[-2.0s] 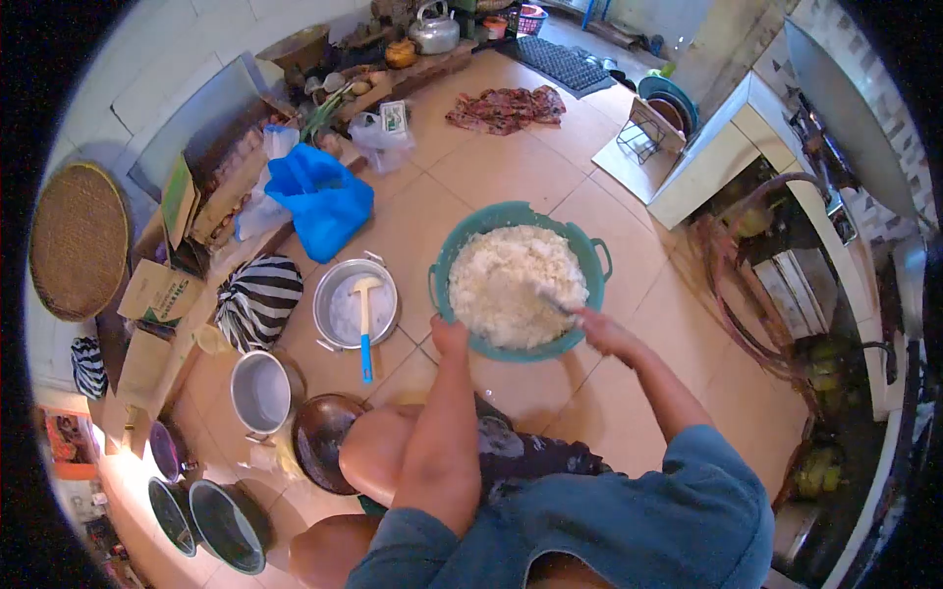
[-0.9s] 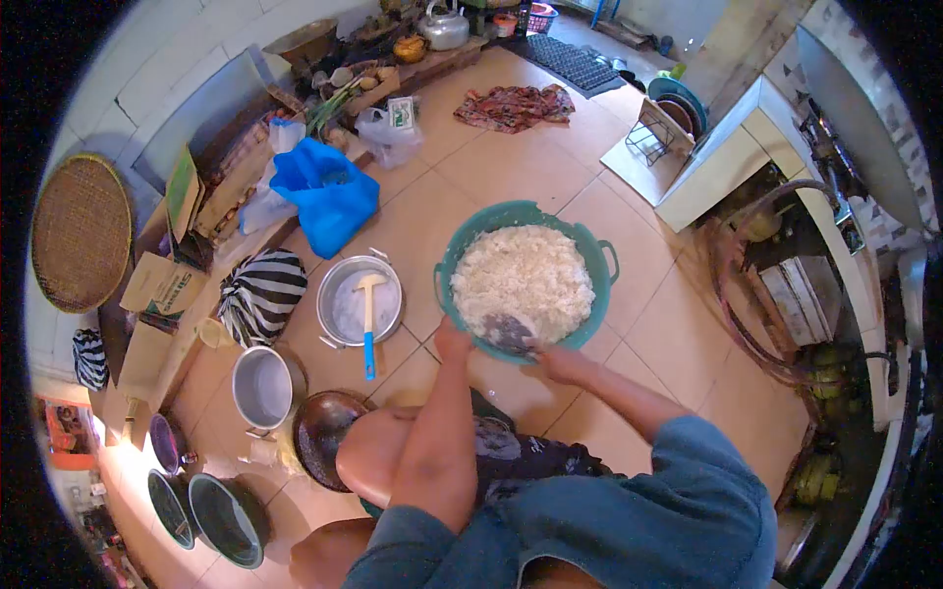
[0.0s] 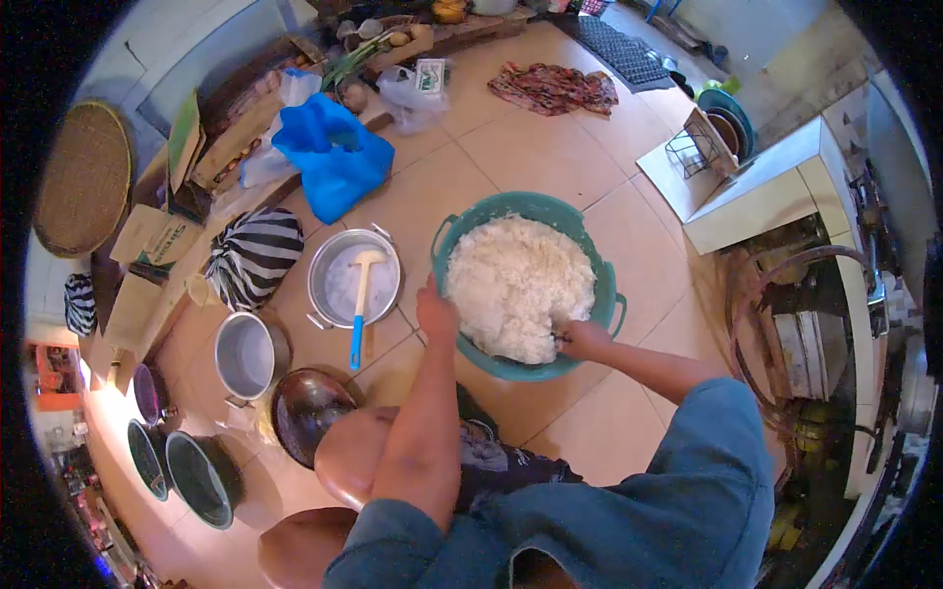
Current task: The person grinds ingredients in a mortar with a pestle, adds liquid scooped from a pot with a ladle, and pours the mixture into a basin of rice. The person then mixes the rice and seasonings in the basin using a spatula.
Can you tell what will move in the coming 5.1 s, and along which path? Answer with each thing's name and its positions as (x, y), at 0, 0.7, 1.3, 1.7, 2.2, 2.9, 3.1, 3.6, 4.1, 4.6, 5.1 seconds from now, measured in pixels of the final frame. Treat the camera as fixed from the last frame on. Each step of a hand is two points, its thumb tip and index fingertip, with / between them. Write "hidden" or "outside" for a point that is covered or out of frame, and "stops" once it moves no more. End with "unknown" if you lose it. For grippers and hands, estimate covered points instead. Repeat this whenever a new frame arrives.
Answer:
green plastic basin of rice: (525, 286) (522, 293) (525, 293) (529, 294) (532, 306) (534, 303) (533, 303) (536, 306) (537, 295) stops
metal spatula with black handle: (560, 337) (574, 345) (598, 296) (522, 334) (516, 312) (574, 310) (537, 339) (606, 357) (579, 315) (574, 291) (518, 316)
left hand: (442, 296)/(435, 271) (438, 297)/(432, 278) (444, 298)/(435, 284) (454, 323)/(442, 311) (453, 338)/(452, 334) (444, 310)/(440, 302) (446, 317)/(439, 310) (455, 329)/(444, 319) (464, 340)/(449, 319) stops
right hand: (561, 347)/(561, 338) (582, 349)/(579, 343) (609, 313)/(602, 298) (527, 354)/(526, 330) (524, 332)/(520, 312) (570, 321)/(573, 307) (535, 344)/(539, 326) (613, 358)/(612, 366) (575, 323)/(582, 313) (583, 314)/(578, 290) (524, 336)/(523, 318)

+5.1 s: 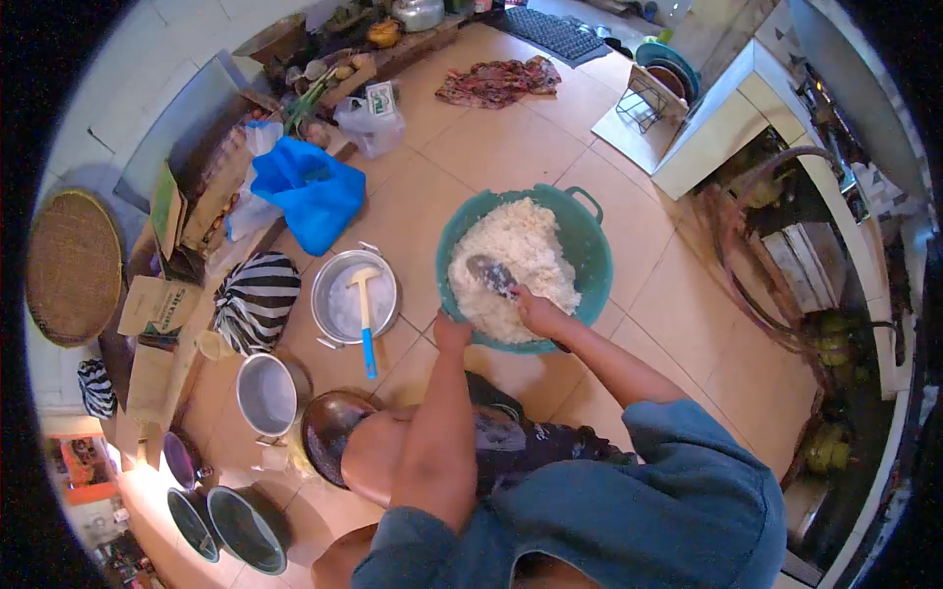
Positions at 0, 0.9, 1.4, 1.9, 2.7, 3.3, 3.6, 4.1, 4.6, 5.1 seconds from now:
green plastic basin of rice: (525, 268) (518, 272) (516, 265) (511, 261) stops
metal spatula with black handle: (511, 290) (584, 281) (566, 218) (555, 222) (596, 261) (555, 250) (552, 242) (540, 237) (552, 274) (500, 252)
left hand: (472, 322)/(450, 306) (436, 308)/(431, 299) (443, 291)/(435, 279) (439, 290)/(428, 278) (442, 294)/(427, 277) (448, 301)/(434, 281) stops
right hand: (521, 307)/(516, 292) (593, 287)/(590, 275) (569, 223)/(568, 218) (559, 234)/(558, 222) (606, 267)/(601, 263) (551, 255)/(554, 243) (550, 246)/(549, 232) (559, 255)/(546, 237) (565, 290)/(562, 278) (505, 261)/(502, 248)

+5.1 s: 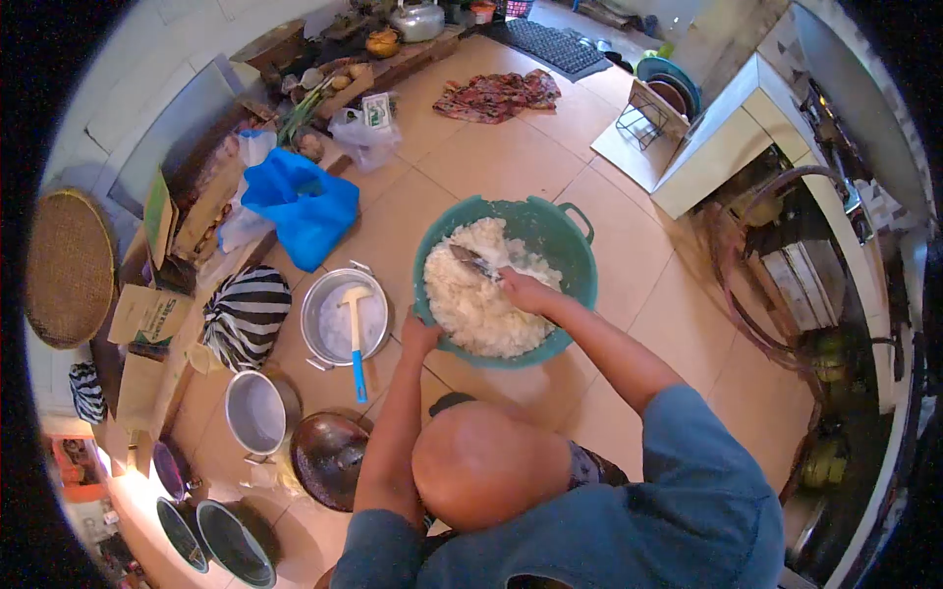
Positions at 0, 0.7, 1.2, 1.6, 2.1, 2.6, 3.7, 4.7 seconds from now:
metal spatula with black handle: (495, 275) (545, 281) (515, 317) (506, 309) (511, 297) (493, 292) (492, 270) (490, 315)
right hand: (500, 285)/(497, 271) (553, 295)/(547, 270) (528, 338)/(521, 320) (516, 314)/(506, 312) (519, 296)/(507, 294) (498, 295)/(492, 297) (502, 282)/(497, 270) (504, 325)/(498, 313)

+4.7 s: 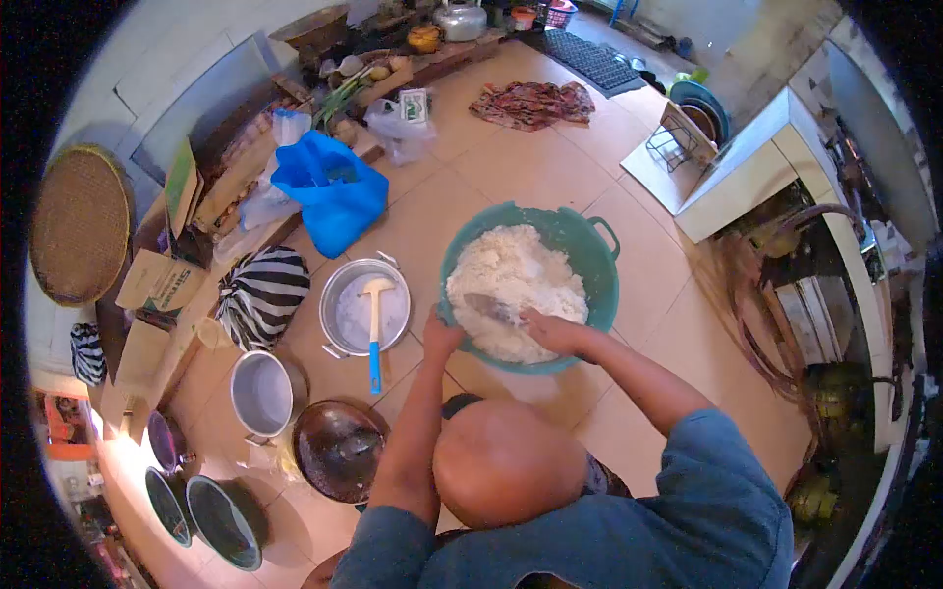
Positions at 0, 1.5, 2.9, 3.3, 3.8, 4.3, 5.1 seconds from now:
metal spatula with black handle: (516, 320) (558, 341) (553, 335) (514, 350) (540, 308) (535, 291) (563, 330)
right hand: (529, 331)/(523, 319) (571, 356)/(563, 335) (567, 351)/(559, 335) (530, 357)/(522, 342) (551, 308)/(542, 307) (539, 296)/(534, 294) (580, 348)/(569, 332)

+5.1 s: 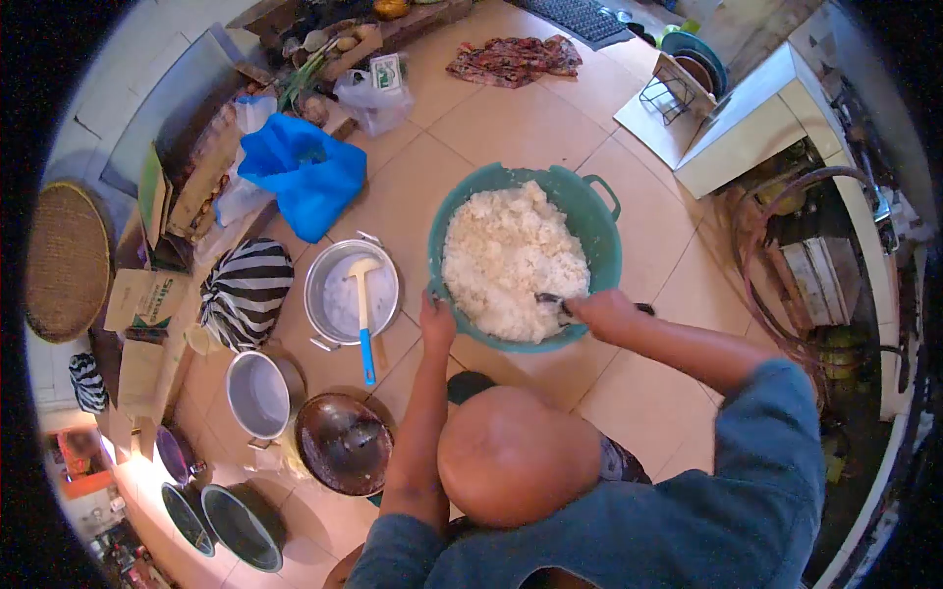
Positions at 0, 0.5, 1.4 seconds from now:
metal spatula with black handle: (564, 302) (540, 320) (532, 284)
right hand: (585, 321)/(572, 304) (551, 316)/(551, 321) (545, 301)/(539, 285)

